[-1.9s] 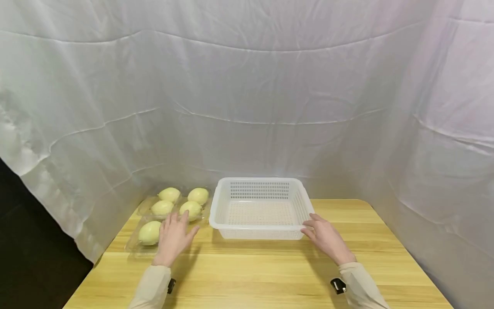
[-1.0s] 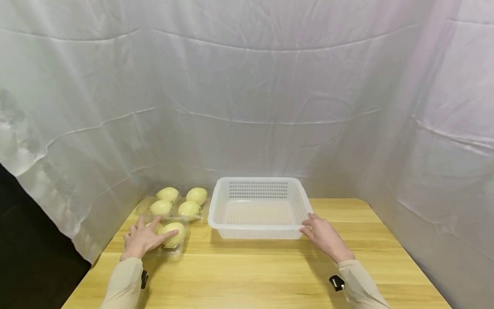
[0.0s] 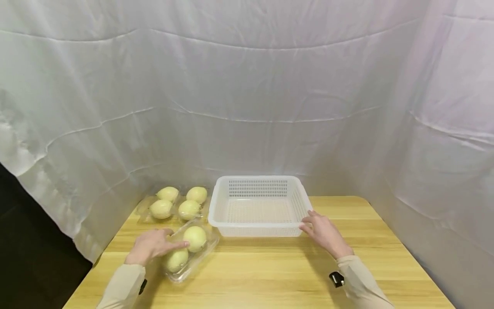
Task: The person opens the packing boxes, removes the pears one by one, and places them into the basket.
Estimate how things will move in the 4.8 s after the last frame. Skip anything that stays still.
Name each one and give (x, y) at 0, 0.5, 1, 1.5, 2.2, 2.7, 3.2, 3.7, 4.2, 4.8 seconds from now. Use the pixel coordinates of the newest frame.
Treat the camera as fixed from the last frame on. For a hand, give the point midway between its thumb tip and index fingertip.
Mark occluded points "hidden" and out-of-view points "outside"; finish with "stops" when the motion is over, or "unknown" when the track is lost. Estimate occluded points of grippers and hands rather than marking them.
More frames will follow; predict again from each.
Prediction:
clear plastic clamshell box: (188, 251) (196, 258) (220, 262) (243, 262) (254, 260) stops
yellow pear: (177, 259) (191, 268) (216, 272) (239, 273) (249, 274) stops
yellow pear: (194, 239) (200, 243) (221, 246) (240, 247) (250, 247) stops
left hand: (182, 237) (192, 242) (211, 248) (230, 249) (238, 248) (238, 271) (238, 282) (238, 277) (238, 243) (239, 239)
right hand: (303, 223) (302, 223) (302, 223) (287, 228) (252, 266) (240, 274) stops

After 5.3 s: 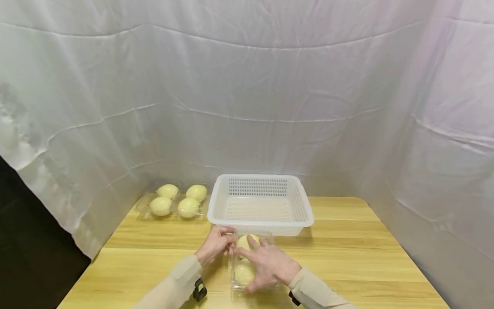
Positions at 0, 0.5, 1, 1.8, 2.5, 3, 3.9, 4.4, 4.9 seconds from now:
clear plastic clamshell box: (254, 262) (254, 261) (254, 262) (254, 264) (262, 263) (271, 262) stops
left hand: (239, 235) (237, 242) (235, 247) (233, 248) (235, 248) stops
right hand: (240, 270) (239, 270) (242, 270) (257, 266) (289, 250) (318, 251) (311, 234) (303, 218) (298, 220)

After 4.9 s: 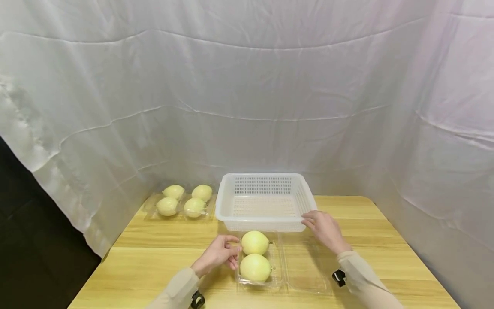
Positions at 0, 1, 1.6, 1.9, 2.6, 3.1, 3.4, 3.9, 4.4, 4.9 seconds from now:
yellow pear: (255, 268) (255, 268) (257, 269) (258, 267) (258, 264) (259, 262) (261, 262) (262, 261) (262, 255) (258, 247)
left hand: (242, 245) (242, 243) (264, 265) (265, 264) (264, 261) (267, 262) (268, 266) (269, 263) (271, 254) (266, 248)

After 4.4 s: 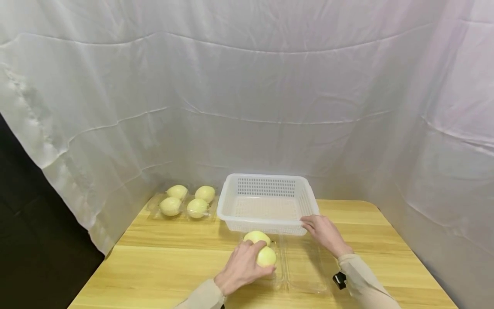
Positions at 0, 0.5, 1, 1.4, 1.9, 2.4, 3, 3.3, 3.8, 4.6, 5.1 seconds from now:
yellow pear: (264, 257) (260, 249) (251, 239) (240, 221) (231, 205) (232, 203) (235, 202) (240, 203) (243, 204) hidden hidden
left hand: (272, 257) (268, 251) (261, 237) (248, 217) (236, 202) (238, 196) (244, 200) (250, 202) (252, 203) (253, 211) (250, 212)

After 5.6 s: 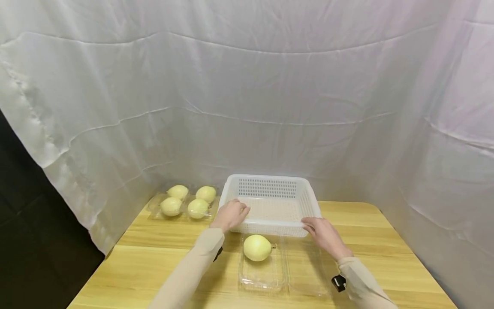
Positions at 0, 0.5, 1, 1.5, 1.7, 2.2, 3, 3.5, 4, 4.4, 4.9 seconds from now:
left hand: (250, 209) (247, 209) (245, 209) (240, 209) (234, 207) (224, 206) stops
right hand: (304, 224) (303, 225) (304, 224) (304, 224) (304, 223) (297, 229) (266, 240) (257, 245) (255, 250) stops

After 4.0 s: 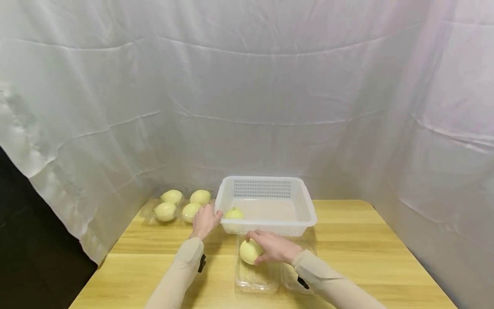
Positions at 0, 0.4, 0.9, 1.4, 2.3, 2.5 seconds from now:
yellow pear: (252, 251) (251, 252) (252, 252) (255, 241) (253, 212) hidden
right hand: (251, 252) (249, 252) (250, 254) (255, 243) (253, 212) unknown

